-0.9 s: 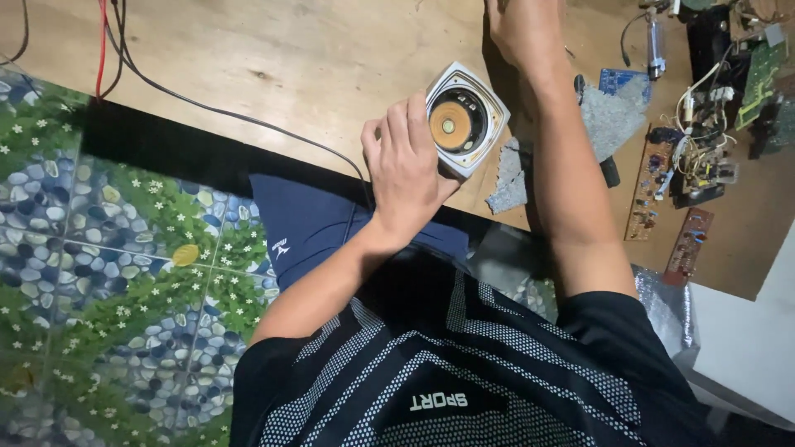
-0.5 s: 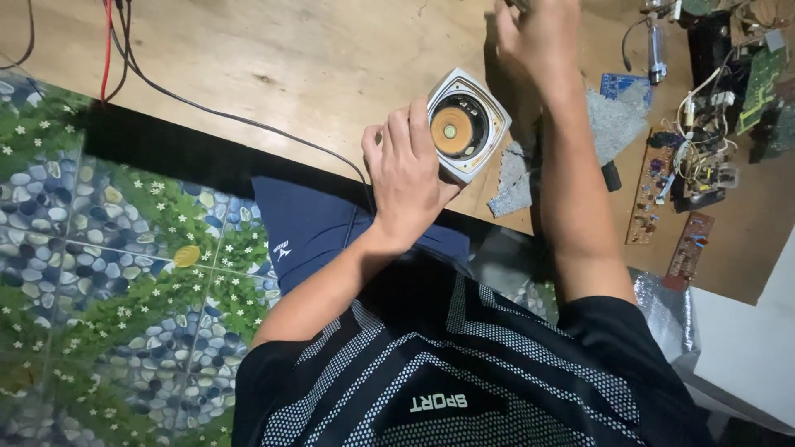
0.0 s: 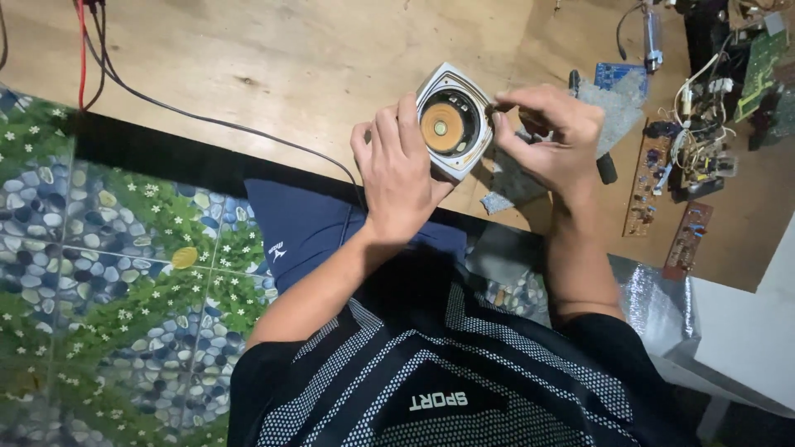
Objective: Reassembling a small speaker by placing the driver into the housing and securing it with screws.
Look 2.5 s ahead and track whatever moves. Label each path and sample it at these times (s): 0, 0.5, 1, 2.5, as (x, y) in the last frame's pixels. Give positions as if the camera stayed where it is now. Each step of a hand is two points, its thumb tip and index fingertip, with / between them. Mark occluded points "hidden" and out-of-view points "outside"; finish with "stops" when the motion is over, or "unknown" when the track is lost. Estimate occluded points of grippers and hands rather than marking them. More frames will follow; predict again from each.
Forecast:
small screwdriver with a brass-colored cap: (512, 109) (514, 111) (513, 117) (564, 94)
right hand: (494, 106)/(498, 99) (500, 105)/(501, 101) (504, 111)/(502, 105) (548, 99)/(541, 72)

